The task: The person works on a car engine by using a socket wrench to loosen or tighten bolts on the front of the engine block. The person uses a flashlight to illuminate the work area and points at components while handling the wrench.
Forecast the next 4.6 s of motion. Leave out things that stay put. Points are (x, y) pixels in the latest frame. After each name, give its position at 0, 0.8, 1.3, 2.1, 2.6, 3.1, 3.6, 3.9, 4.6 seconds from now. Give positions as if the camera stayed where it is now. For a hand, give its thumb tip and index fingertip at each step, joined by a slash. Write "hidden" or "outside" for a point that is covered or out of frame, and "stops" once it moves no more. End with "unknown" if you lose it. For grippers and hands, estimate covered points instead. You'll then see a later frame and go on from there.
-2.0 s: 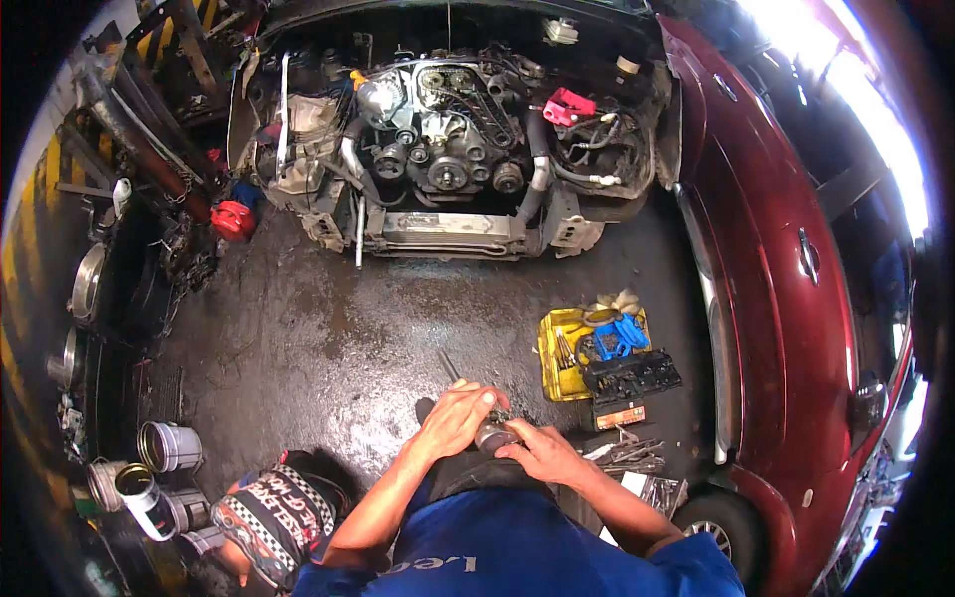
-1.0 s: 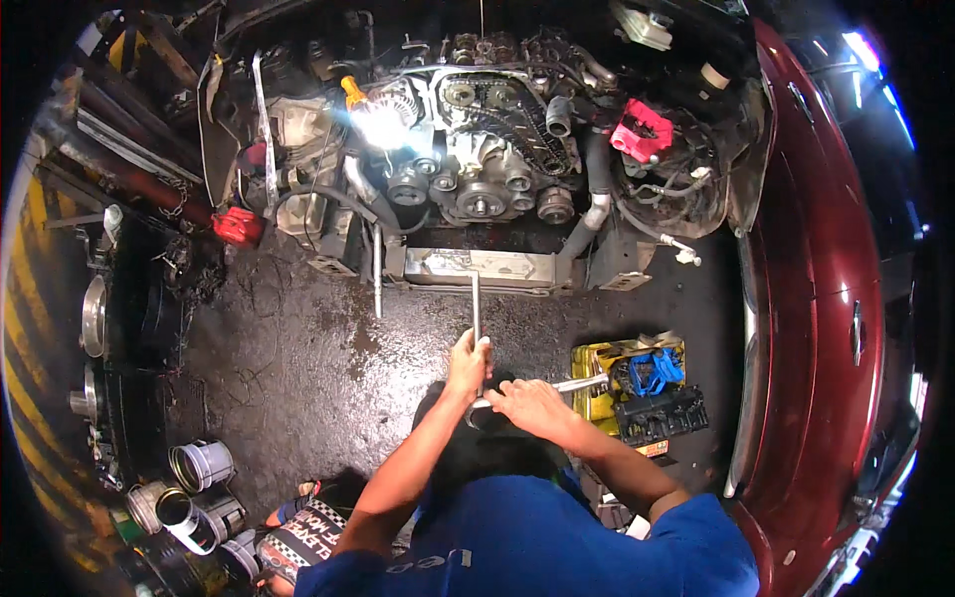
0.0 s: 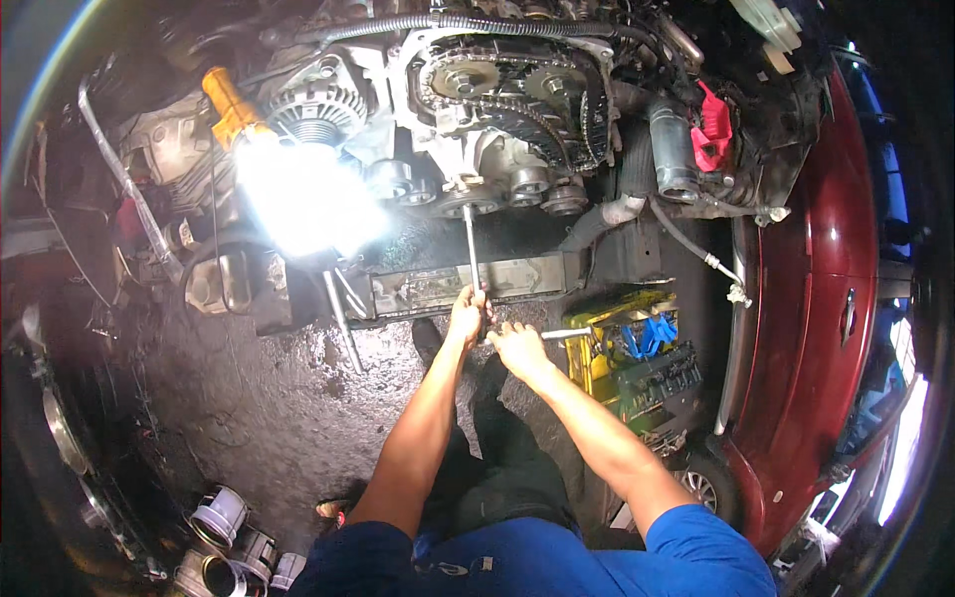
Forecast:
chrome ratchet socket wrench with long extension bar: (476, 281) (471, 279) (475, 273) (468, 276) (475, 273) (473, 268) (475, 263) (475, 261) (473, 280)
left hand: (483, 291)/(487, 286) (476, 292)/(472, 286) (476, 284)/(487, 283) (472, 283)/(472, 285) (482, 278)/(475, 284) (475, 274)/(473, 282) (477, 269)/(482, 275) (477, 267)/(481, 273) (456, 224)/(471, 230)

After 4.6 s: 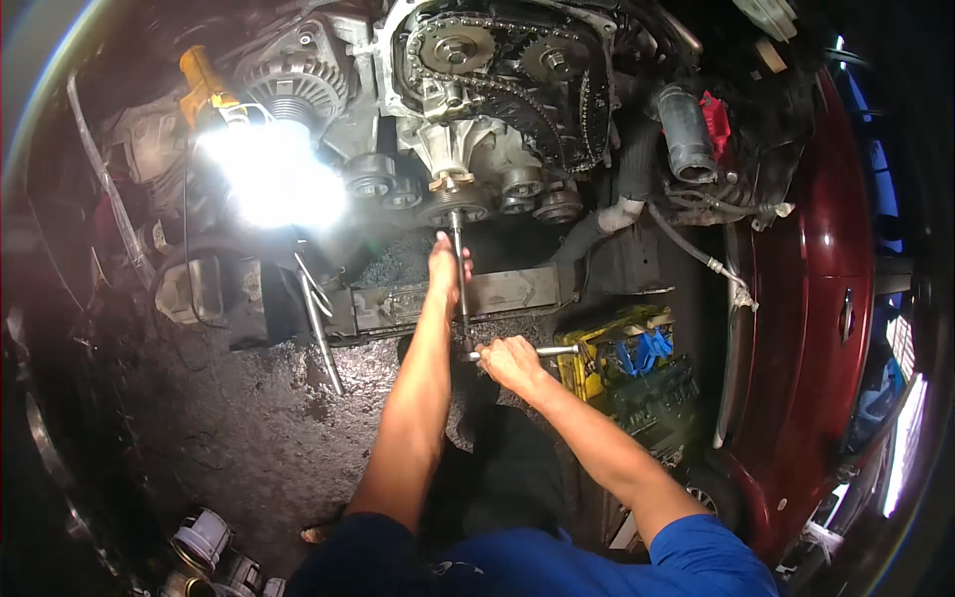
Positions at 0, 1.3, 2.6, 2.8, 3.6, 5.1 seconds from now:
chrome ratchet socket wrench with long extension bar: (463, 293) (709, 487) (752, 478) (686, 473) (472, 287) (468, 298)
left hand: (445, 232)/(461, 239) (757, 460)/(760, 414) (771, 514)/(776, 458) (676, 449)/(687, 447) (481, 290)/(481, 305) (474, 307)/(485, 318)
right hand: (484, 355)/(492, 358) (683, 519)/(685, 486) (754, 470)/(741, 466) (688, 551)/(708, 495) (510, 363)/(516, 358) (534, 350)/(540, 342)

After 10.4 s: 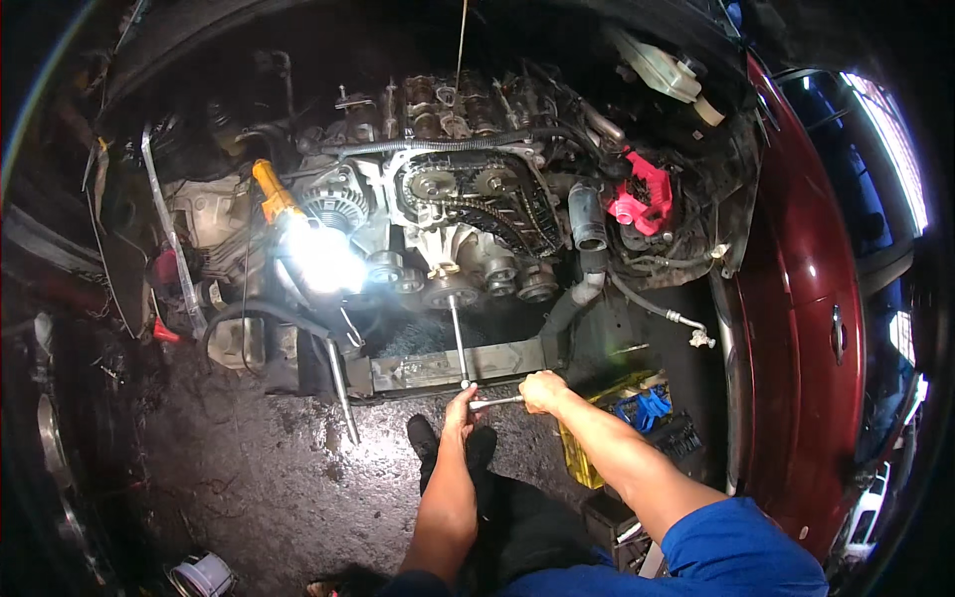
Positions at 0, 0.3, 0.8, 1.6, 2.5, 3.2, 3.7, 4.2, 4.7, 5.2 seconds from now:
right hand: (535, 404)/(535, 400) (533, 407)/(537, 402) (526, 409)/(533, 403) (527, 404)/(531, 398) (507, 404)/(509, 401) (519, 402)/(520, 399) (525, 402)/(526, 398) (536, 403)/(539, 398) (503, 406)/(508, 404) (507, 403)/(509, 401)

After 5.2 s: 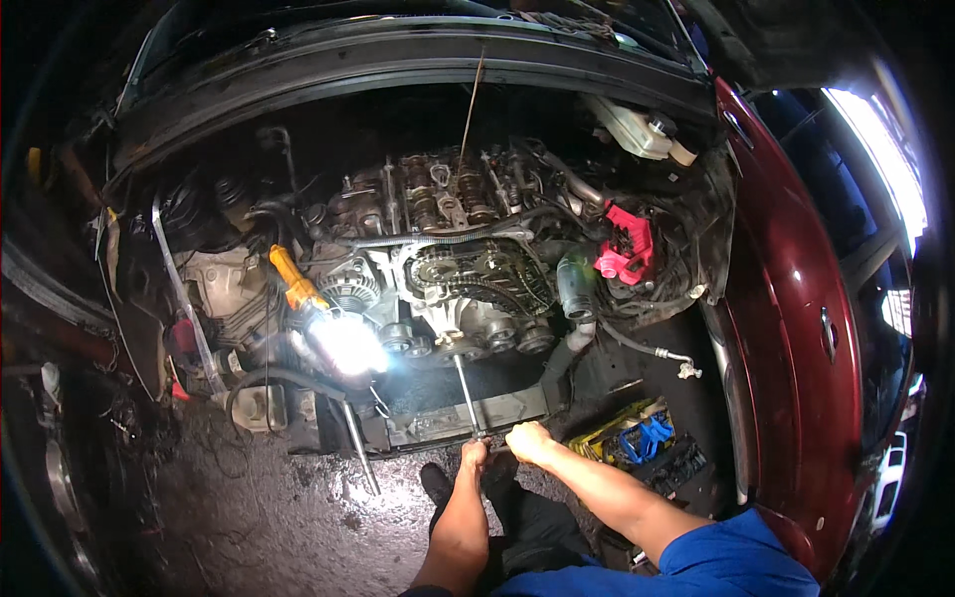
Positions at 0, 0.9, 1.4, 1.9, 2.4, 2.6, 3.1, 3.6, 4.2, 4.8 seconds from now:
right hand: (519, 447)/(520, 445) (535, 449)/(540, 440) (504, 453)/(508, 450) (524, 443)/(528, 441) (530, 447)/(531, 444) (531, 447)/(532, 443) (534, 445)/(536, 442) stops

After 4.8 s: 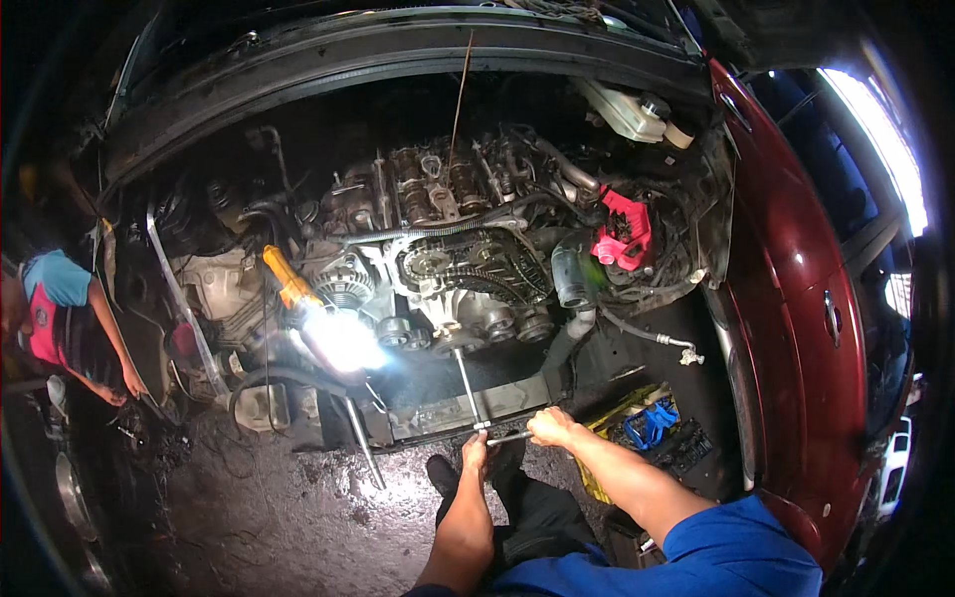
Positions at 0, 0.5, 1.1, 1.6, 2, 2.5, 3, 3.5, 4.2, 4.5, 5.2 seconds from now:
left hand: (483, 429)/(488, 430) (482, 430)/(488, 430) (490, 423)/(490, 426) (493, 422)/(493, 426) (493, 423)/(491, 426) (487, 425)/(487, 428) (471, 450)/(482, 442) (484, 450)/(489, 444) (477, 445)/(487, 438) (471, 427)/(484, 427) (490, 424)/(478, 436)
right hand: (535, 439)/(539, 433) (507, 439)/(510, 437) (526, 438)/(523, 434) (532, 438)/(528, 434) (533, 436)/(533, 432) (527, 438)/(526, 435) (508, 436)/(509, 431) (501, 435)/(506, 429) (501, 434)/(504, 430) (540, 431)/(539, 426) (526, 434)/(540, 427)

